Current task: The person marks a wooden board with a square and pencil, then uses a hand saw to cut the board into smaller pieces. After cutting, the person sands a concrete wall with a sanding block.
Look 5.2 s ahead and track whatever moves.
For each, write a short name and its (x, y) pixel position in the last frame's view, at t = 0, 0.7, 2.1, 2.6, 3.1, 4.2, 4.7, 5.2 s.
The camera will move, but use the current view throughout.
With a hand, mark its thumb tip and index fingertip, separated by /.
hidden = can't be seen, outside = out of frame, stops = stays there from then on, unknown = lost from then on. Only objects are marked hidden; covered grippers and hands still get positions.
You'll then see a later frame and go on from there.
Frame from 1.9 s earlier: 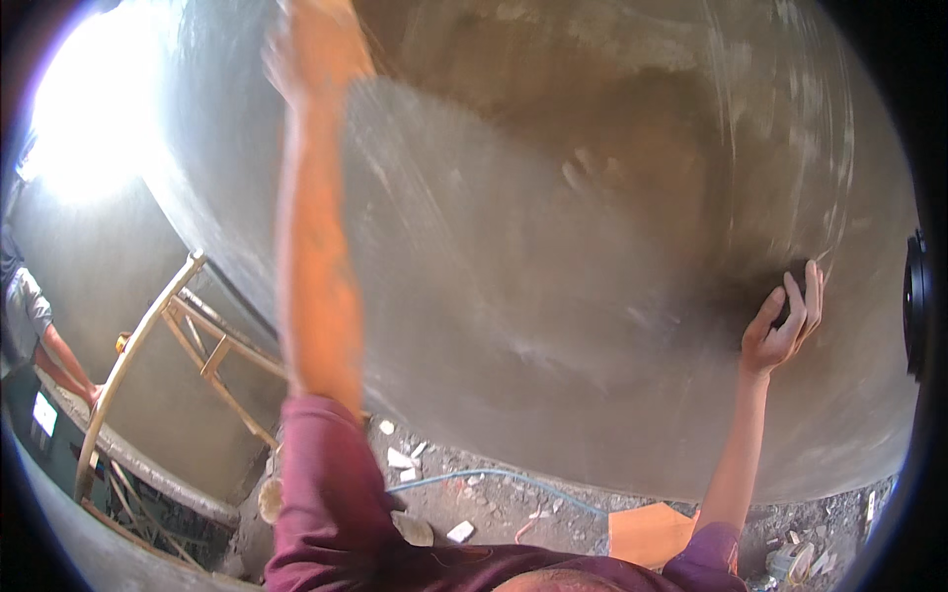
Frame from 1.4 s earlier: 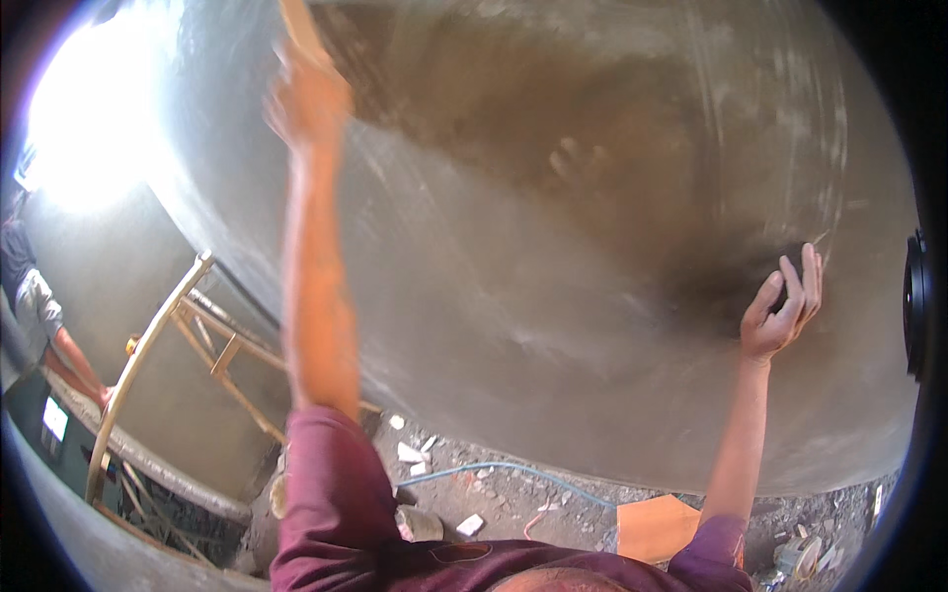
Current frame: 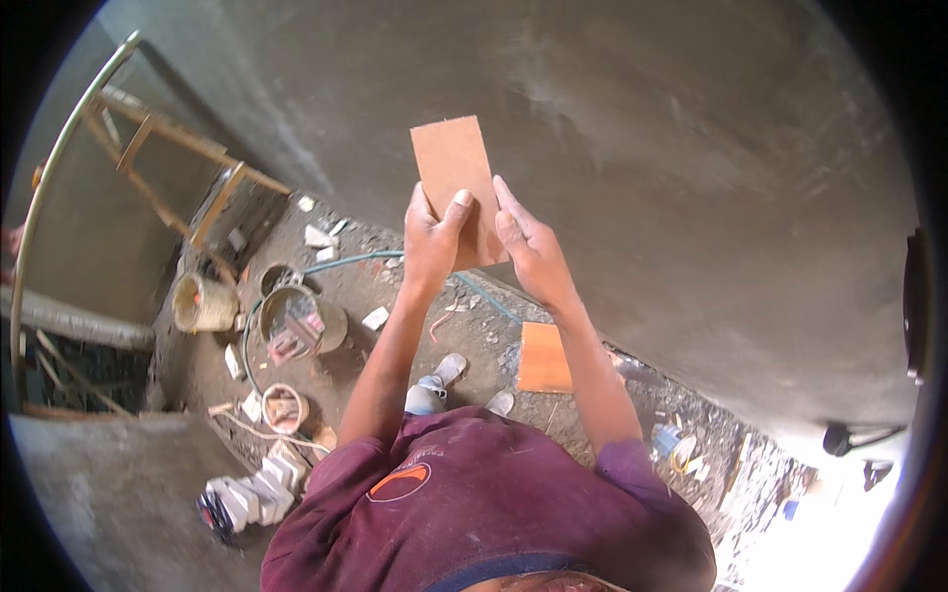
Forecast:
small rectangular wooden sanding board: (459, 189) outside hidden hidden (425, 107) (423, 78) outside outside
left hand: (464, 193)/(452, 181) outside unknown
right hand: (501, 214)/(502, 182) (684, 92)/(718, 74) (713, 73)/(736, 63) (715, 77)/(736, 67) (516, 66)/(524, 41) (433, 148)/(438, 129) (781, 129)/(803, 135) (771, 131)/(793, 132)

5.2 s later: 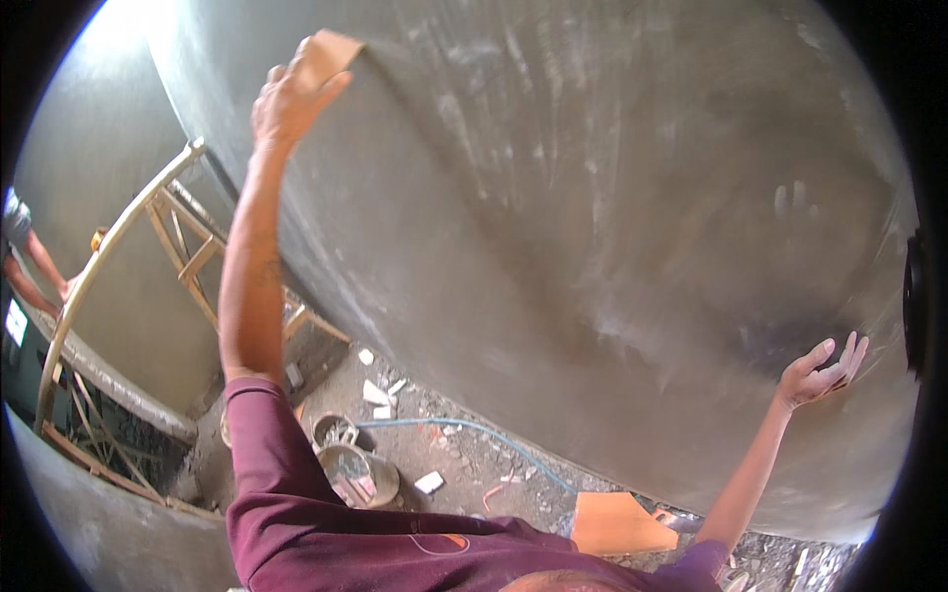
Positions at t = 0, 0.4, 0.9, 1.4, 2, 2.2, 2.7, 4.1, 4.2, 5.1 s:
small rectangular wooden sanding board: (315, 71) (384, 114) (523, 345) (476, 368) (330, 75) (368, 93) (351, 87) (516, 397) (503, 421) (465, 442)
left hand: (345, 80)/(307, 41) (417, 139)/(400, 66) (541, 381)/(521, 292) (501, 397)/(473, 328) (358, 55)/(329, 43) (396, 78)/(367, 62) (379, 75)/(356, 55) (533, 422)/(549, 367) (521, 444)/(539, 395) (490, 466)/(493, 423)
right hand: (835, 342)/(854, 331) (837, 342)/(858, 332) (610, 370)/(611, 317) (541, 372)/(537, 354) (880, 291)/(895, 281) (870, 300)/(887, 290) (873, 305)/(884, 294) (602, 406)/(602, 364) (563, 423)/(563, 393) (508, 429)/(507, 419)

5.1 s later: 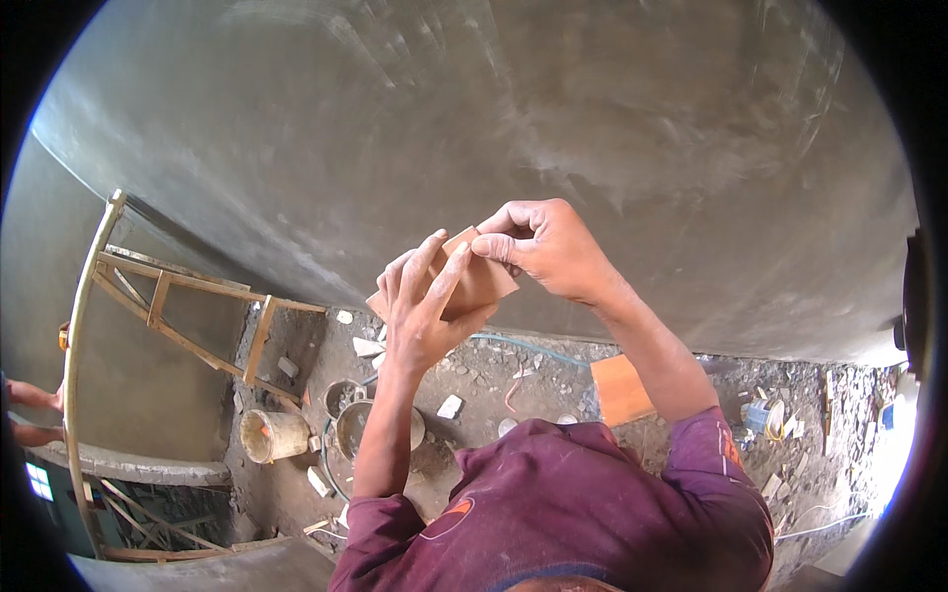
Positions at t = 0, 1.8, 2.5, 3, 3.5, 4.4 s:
small rectangular wooden sanding board: (447, 281) (299, 77) (250, 86) (471, 186) (498, 247) hidden
left hand: (483, 309)/(465, 249) (305, 59)/(282, 44) (277, 76)/(272, 53) (512, 195)/(488, 144) (491, 242)/(467, 208) (488, 111)/(459, 83)
right hand: (479, 242)/(476, 242) (781, 71)/(791, 60) (782, 76)/(791, 62) (583, 128)/(575, 92) (531, 196)/(527, 183) unknown

